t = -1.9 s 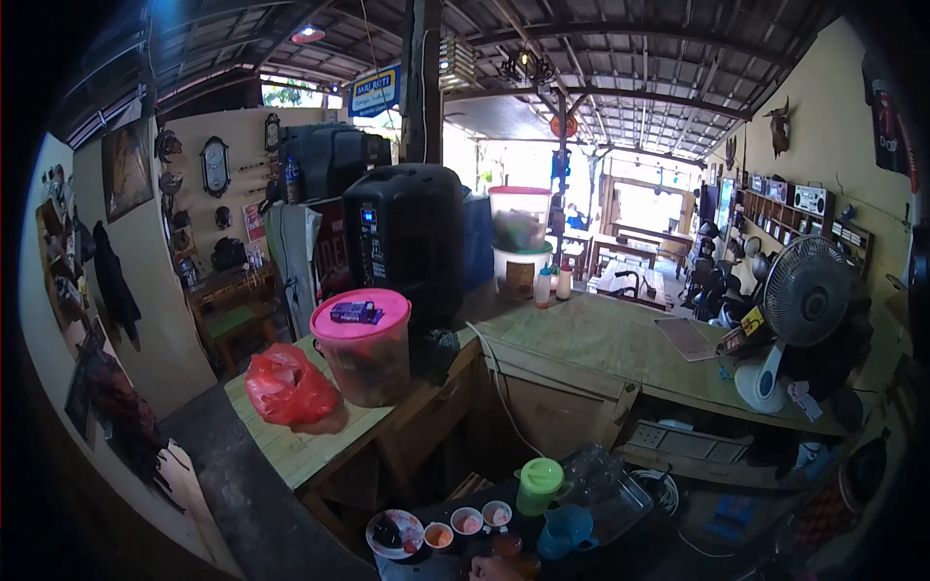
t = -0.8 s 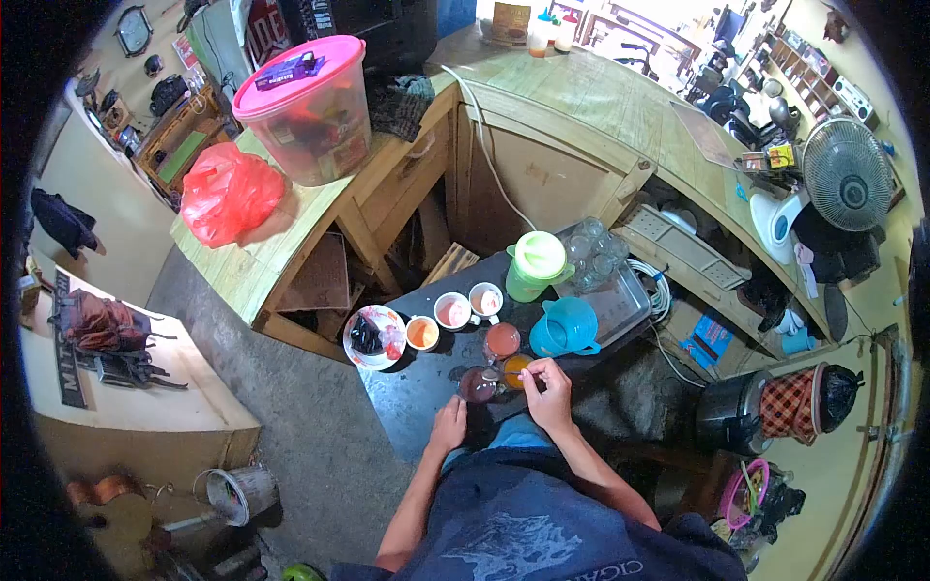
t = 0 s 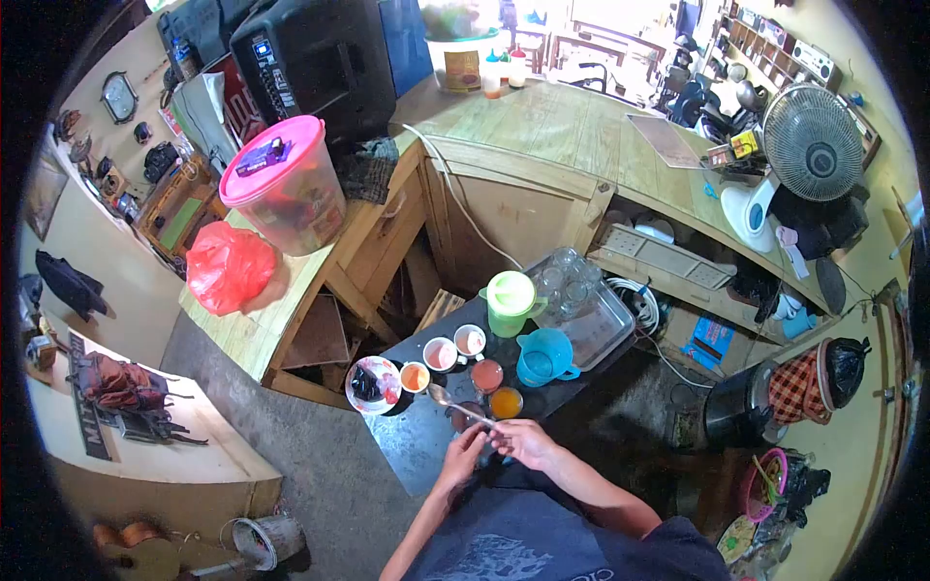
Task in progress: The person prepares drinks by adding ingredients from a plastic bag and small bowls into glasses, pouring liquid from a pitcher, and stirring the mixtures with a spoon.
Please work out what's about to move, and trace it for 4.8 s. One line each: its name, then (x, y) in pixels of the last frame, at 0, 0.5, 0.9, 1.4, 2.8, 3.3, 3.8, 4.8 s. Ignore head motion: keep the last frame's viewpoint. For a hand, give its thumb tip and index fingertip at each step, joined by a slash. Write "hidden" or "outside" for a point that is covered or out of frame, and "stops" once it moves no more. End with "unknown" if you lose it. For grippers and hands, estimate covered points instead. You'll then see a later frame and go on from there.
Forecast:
metal spoon: (462, 410) (444, 409) (433, 433) (412, 422) (361, 441) (369, 439) (370, 434) (415, 388)
clear glass mug: hidden hidden hidden (594, 298) (409, 441) (422, 440) stops
left hand: (479, 433)/(489, 427) (467, 424)/(483, 427) (453, 447)/(469, 449) (432, 439)/(448, 443) (379, 447)/(387, 455) (391, 447)/(399, 454) (389, 446)/(402, 454) (406, 405)/(422, 402)
right hand: (499, 424)/(493, 429) (569, 345)/(572, 335) (570, 308)/(565, 286) (593, 306)/(598, 295) (414, 417)/(409, 420) (421, 417)/(416, 409) (414, 411)/(407, 398) (427, 420)/(429, 421)

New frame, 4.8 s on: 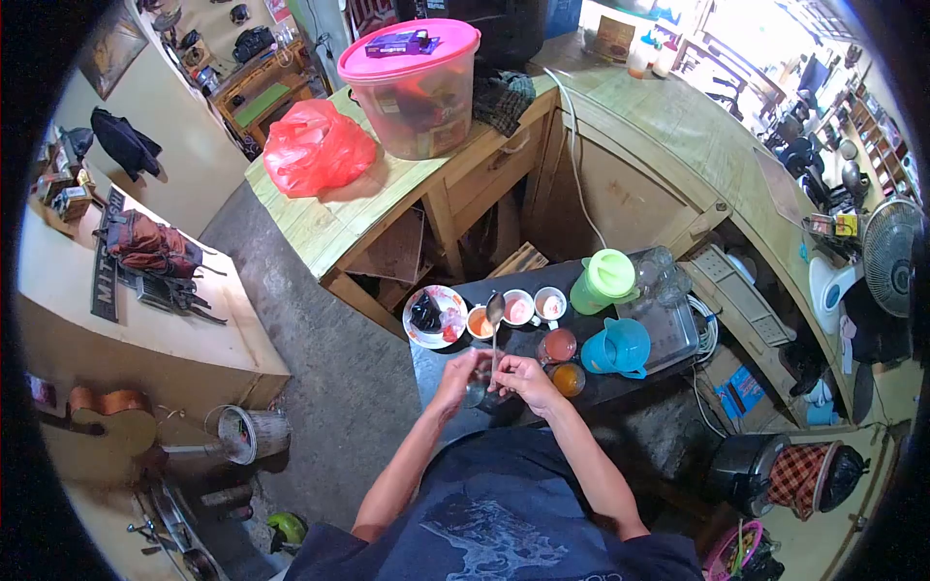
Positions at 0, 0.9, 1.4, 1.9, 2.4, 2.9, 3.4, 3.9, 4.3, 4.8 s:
metal spoon: (494, 337) (535, 338) (523, 324) (513, 325) (510, 322) (509, 325) (512, 326) (516, 308) (504, 315) (504, 324)
small plastic bag of red jelly: (450, 330) (448, 331) (424, 317) (445, 332) (470, 333) (480, 334) (472, 333) (481, 345) (470, 347) (468, 348)
left hand: (477, 352)/(493, 352) (444, 340)/(440, 337) (404, 314)/(411, 315) (421, 319)/(422, 318) (452, 324)/(447, 318) (476, 334)/(470, 316) (482, 342)/(472, 323) (499, 351)/(501, 344) (475, 348)/(481, 341) (474, 347)/(486, 340)
right hand: (496, 374)/(497, 376) (529, 374)/(531, 377) (524, 366)/(522, 361) (510, 365)/(509, 356) (483, 354)/(492, 343) (486, 346)/(490, 350) (487, 353)/(496, 343) (495, 337)/(492, 328) (486, 345)/(482, 335) (483, 349)/(477, 340)

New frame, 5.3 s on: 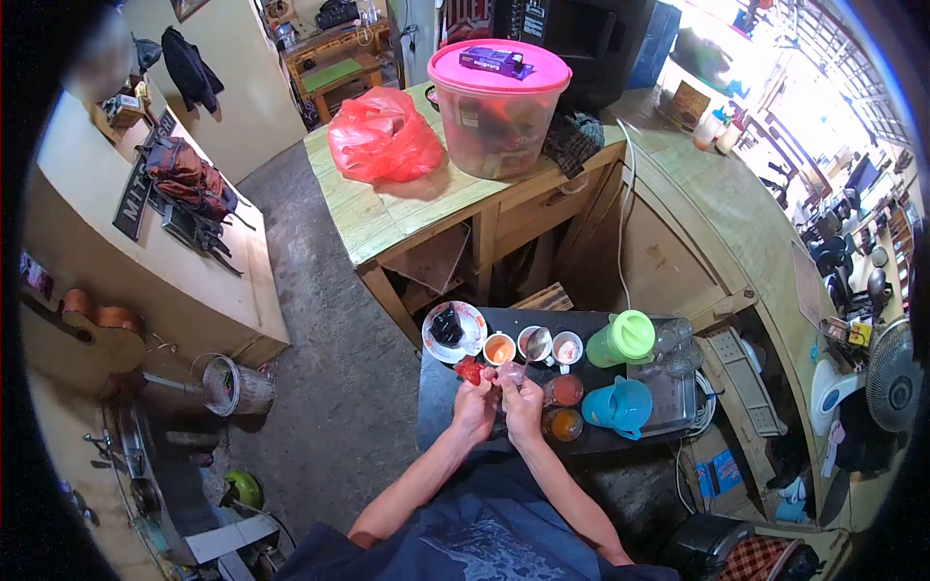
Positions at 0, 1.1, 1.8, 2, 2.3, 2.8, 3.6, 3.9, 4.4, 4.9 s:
metal spoon: (530, 356) (549, 353) (571, 349) (576, 349) (585, 350) (552, 339) (495, 379) (488, 385) stops
small plastic bag of red jelly: (475, 372) (463, 346) (472, 353) (473, 354) (474, 365) (472, 375) (459, 373) stops
left hand: (486, 371)/(489, 373) (462, 362)/(458, 359) (470, 363)/(476, 349) (468, 365)/(479, 349) (455, 366)/(482, 363) (465, 370)/(482, 382) (445, 364)/(464, 377) (440, 360)/(458, 382) (448, 358)/(466, 376) (448, 357)/(462, 373)
right hand: (505, 377)/(495, 375) (517, 371)/(511, 380) (542, 359)/(537, 366) (546, 360)/(540, 369) (551, 364)/(543, 375) (534, 364)/(526, 374) (505, 399)/(495, 412) (497, 402)/(487, 418) (491, 405)/(486, 422) (489, 403)/(486, 420)

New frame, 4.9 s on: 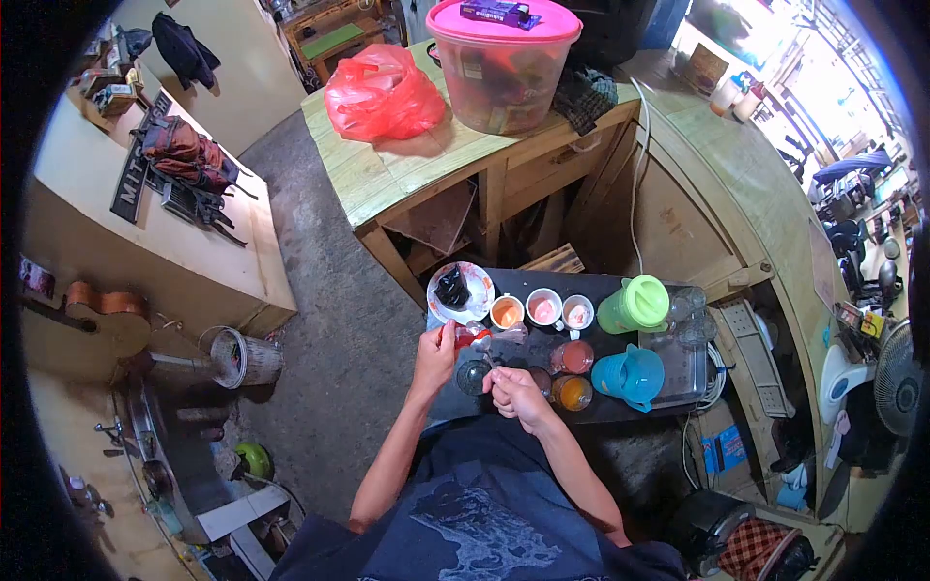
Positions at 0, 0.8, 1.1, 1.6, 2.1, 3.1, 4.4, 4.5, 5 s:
metal spoon: (487, 352) (483, 353) (484, 354) (481, 355) (481, 356) (483, 357) (482, 358) (481, 357) (506, 351)
small plastic bag of red jelly: (464, 336) (453, 336) (453, 337) (451, 335) (450, 336) (448, 338) (445, 337) (445, 337) (450, 313)
left hand: (452, 321)/(466, 339) (454, 330)/(465, 348) (451, 329)/(460, 349) (453, 329)/(458, 341) (450, 328)/(453, 342) (449, 327)/(452, 340) (454, 330)/(459, 336) (453, 328)/(458, 334) (450, 319)/(454, 322)

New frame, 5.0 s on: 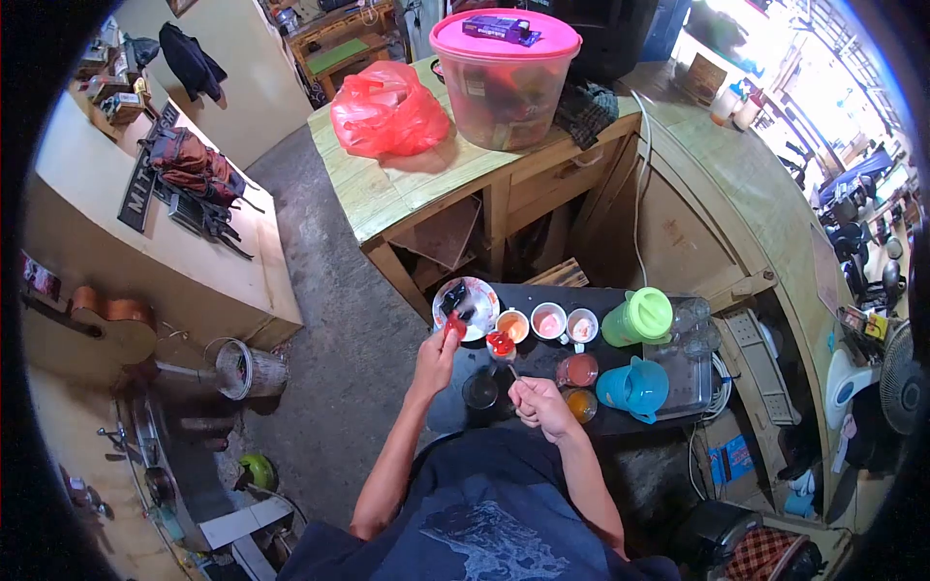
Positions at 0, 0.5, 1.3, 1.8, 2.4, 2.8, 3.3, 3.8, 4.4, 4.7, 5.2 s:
metal spoon: (510, 365) (532, 377) (486, 391) (476, 384) (476, 391) (476, 396) (478, 394) (482, 392) (487, 390) (492, 392) (478, 389)
small plastic bag of red jelly: (455, 327) (470, 315) stops
left hand: (455, 333)/(459, 336) (469, 328)/(464, 303) (457, 413)/(455, 382) (479, 411)/(471, 373) stops
right hand: (518, 382)/(521, 402) (538, 393)/(535, 411) (503, 395)/(506, 389) (477, 380)/(484, 378) (479, 392)/(478, 392) (491, 392)/(480, 388) (496, 397)/(485, 396) (481, 389)/(481, 386) (510, 394)/(498, 389) (523, 404)/(506, 396) (488, 393)/(488, 391)

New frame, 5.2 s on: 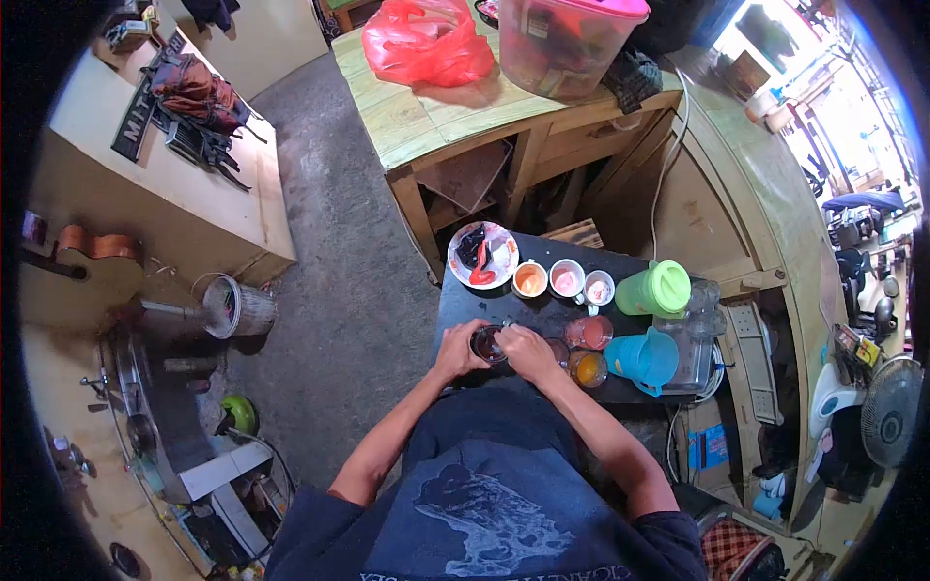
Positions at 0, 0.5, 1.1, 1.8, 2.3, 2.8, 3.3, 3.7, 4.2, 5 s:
metal spoon: (494, 341) (496, 340) (497, 340) (499, 340) (586, 299) (534, 283) (544, 285) (542, 285) (547, 295) (552, 305)
right hand: (505, 346)/(504, 344) (512, 347)/(508, 344) (500, 349)/(499, 347) (507, 344)/(504, 340) (585, 296)/(579, 297) (541, 291)/(533, 285) (558, 273)/(555, 276) (563, 280)/(557, 283) (579, 290)/(571, 295) (584, 304)/(574, 304)

